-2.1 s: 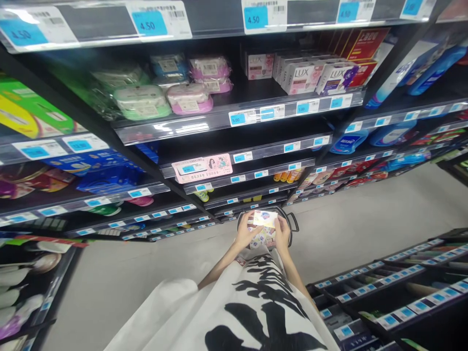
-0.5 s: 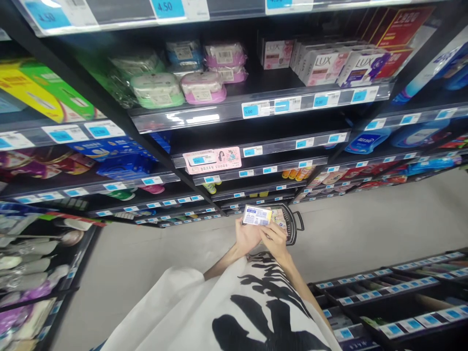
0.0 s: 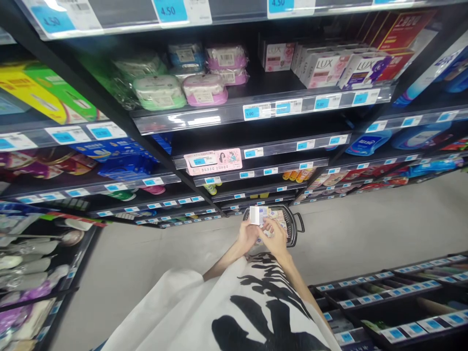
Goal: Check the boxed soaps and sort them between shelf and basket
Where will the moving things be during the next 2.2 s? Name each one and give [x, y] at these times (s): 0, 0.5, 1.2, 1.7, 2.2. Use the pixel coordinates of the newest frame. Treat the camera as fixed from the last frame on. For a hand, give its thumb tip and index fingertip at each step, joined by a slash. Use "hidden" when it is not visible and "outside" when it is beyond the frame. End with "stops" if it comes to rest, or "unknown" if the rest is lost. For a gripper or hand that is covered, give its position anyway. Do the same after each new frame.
white and yellow soap box: [258, 215] [270, 212] [269, 211] [266, 217] [267, 219]
left hand: [249, 216]/[263, 209] [266, 220]/[256, 203] [260, 216]/[257, 206] stops

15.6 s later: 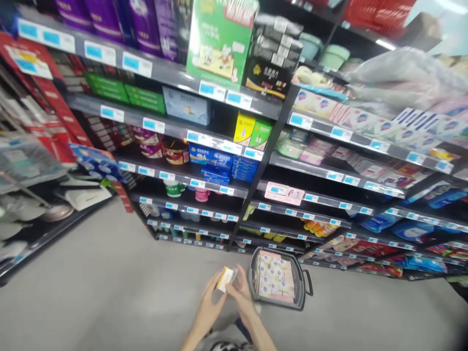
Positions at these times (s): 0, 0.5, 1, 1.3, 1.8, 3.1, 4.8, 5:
white and yellow soap box: [226, 279] [232, 277] [238, 274] [238, 278] [236, 272] [330, 110] hidden hidden

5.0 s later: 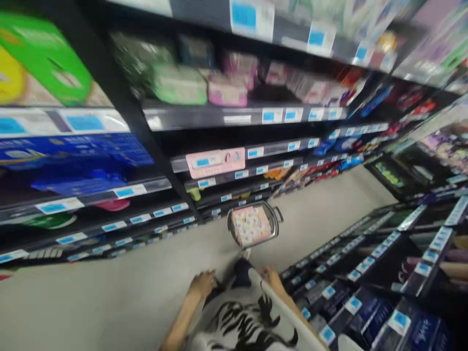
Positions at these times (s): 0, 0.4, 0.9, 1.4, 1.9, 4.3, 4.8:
white and yellow soap box: hidden hidden hidden hidden hidden [249, 222] [269, 228]

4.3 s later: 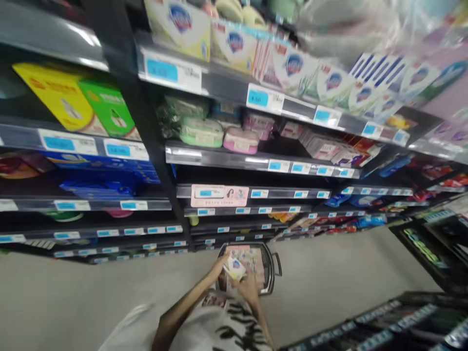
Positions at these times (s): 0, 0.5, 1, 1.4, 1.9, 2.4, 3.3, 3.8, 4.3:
white and yellow soap box: [235, 267] [255, 283] [266, 300] [269, 288] [270, 291] [254, 279] [256, 278] [258, 279] [263, 283]
right hand: [230, 282]/[237, 265] [265, 276]/[260, 277] [282, 293]/[274, 293] [283, 280]/[277, 278] [285, 286]/[280, 287] [275, 278]/[270, 281] [272, 271]/[256, 265] [272, 272]/[261, 268] [273, 278]/[266, 271]

